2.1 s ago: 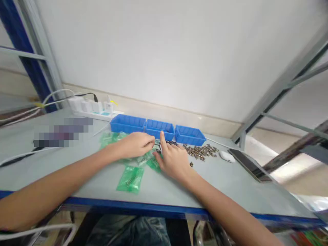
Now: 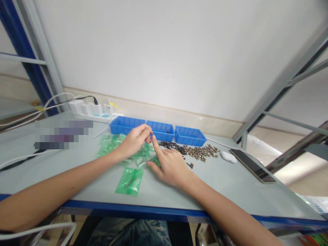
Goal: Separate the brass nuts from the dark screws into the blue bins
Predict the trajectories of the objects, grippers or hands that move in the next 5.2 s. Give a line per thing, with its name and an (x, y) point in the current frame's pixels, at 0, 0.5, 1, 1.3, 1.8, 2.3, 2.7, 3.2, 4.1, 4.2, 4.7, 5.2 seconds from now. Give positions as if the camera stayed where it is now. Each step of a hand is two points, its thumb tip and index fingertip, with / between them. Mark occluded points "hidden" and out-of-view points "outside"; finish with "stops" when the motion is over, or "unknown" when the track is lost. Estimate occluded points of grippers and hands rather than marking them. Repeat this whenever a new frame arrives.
dark screw: (151, 134) (152, 133) (152, 134) (152, 134) (152, 135) (152, 135) (152, 135) (151, 138) (153, 140) (155, 140) (159, 142) (160, 143)
brass nut: (153, 135) (154, 135) (153, 135) (154, 136) (153, 136) (152, 136) (153, 136) (152, 139) (155, 141) (156, 141) (161, 144) (163, 143)
left hand: (151, 129)/(151, 135) (151, 128)/(151, 134) (152, 128)/(152, 135) (152, 129)/(152, 135) (153, 129)/(152, 136) (154, 130)/(152, 137) (154, 130)/(152, 136) (153, 133)/(150, 140) (154, 134)/(151, 141) (155, 136)/(152, 142) (158, 139)/(157, 145) (158, 140)/(158, 145)
right hand: (149, 162)/(153, 137) (149, 162)/(155, 135) (148, 163)/(153, 137) (148, 163)/(153, 137) (148, 164)/(153, 137) (148, 165)/(152, 137) (149, 162)/(152, 137) (149, 164)/(151, 140) (156, 152)/(160, 131) (157, 150)/(159, 132) (163, 144)/(163, 145) (165, 145)/(166, 147)

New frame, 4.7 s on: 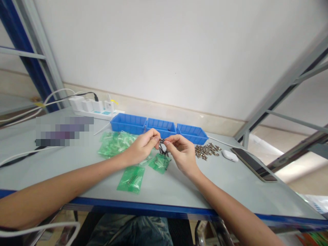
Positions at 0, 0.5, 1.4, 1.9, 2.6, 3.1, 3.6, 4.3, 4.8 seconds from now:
left hand: (160, 136)/(159, 143) (161, 138)/(160, 143) (160, 140)/(160, 143) (161, 142)/(160, 143) (161, 139)/(159, 142) (161, 139)/(159, 141) (162, 138)/(159, 142) (160, 141)/(159, 145) (160, 144)/(157, 151)
right hand: (165, 142)/(165, 143) (168, 143)/(168, 145) (165, 144)/(165, 144) (165, 144)/(163, 143) (167, 146)/(162, 138) (168, 150)/(162, 136) (166, 152)/(162, 135) (167, 144)/(163, 142) (164, 146)/(162, 148)

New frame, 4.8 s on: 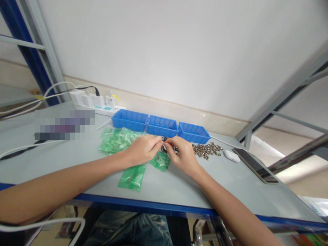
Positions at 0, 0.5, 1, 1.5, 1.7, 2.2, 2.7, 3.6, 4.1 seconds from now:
right hand: (166, 144)/(164, 146) (164, 143)/(167, 146) (163, 143)/(164, 144) (164, 143)/(164, 145) (164, 142)/(164, 144) (165, 143)/(164, 145) (165, 142)/(164, 138) (165, 143)/(163, 141) (166, 143)/(165, 147)

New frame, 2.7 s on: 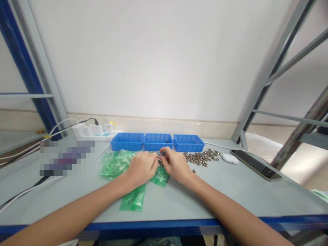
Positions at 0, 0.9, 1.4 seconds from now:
right hand: (161, 157)/(161, 154) (162, 158)/(160, 157) (163, 158)/(163, 163)

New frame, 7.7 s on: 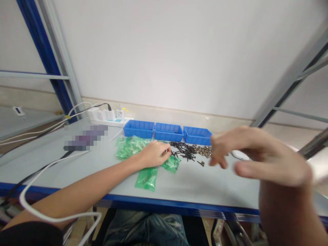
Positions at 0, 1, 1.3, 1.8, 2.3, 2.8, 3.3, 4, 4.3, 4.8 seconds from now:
dark screw: (171, 150) (170, 145) (170, 143) (169, 143) (168, 143) (169, 143) hidden hidden hidden hidden
brass nut: hidden (171, 145) (171, 144) (171, 143) (170, 143) (176, 141) (186, 133) (184, 133) (184, 133) hidden
left hand: (169, 152)/(168, 155) (169, 149)/(169, 149) (167, 148)/(168, 146) (167, 147)/(167, 146) (167, 147)/(167, 146) (168, 148)/(169, 142) (166, 153)/(168, 155) (165, 151)/(164, 154) stops

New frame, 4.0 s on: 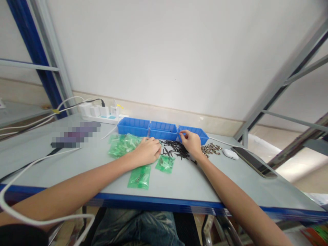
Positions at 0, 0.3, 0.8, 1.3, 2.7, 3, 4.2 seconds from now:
right hand: (181, 133)/(180, 133) (180, 134)/(179, 133) (165, 152)/(164, 152) (168, 148)/(167, 151) (168, 151)/(166, 150) stops

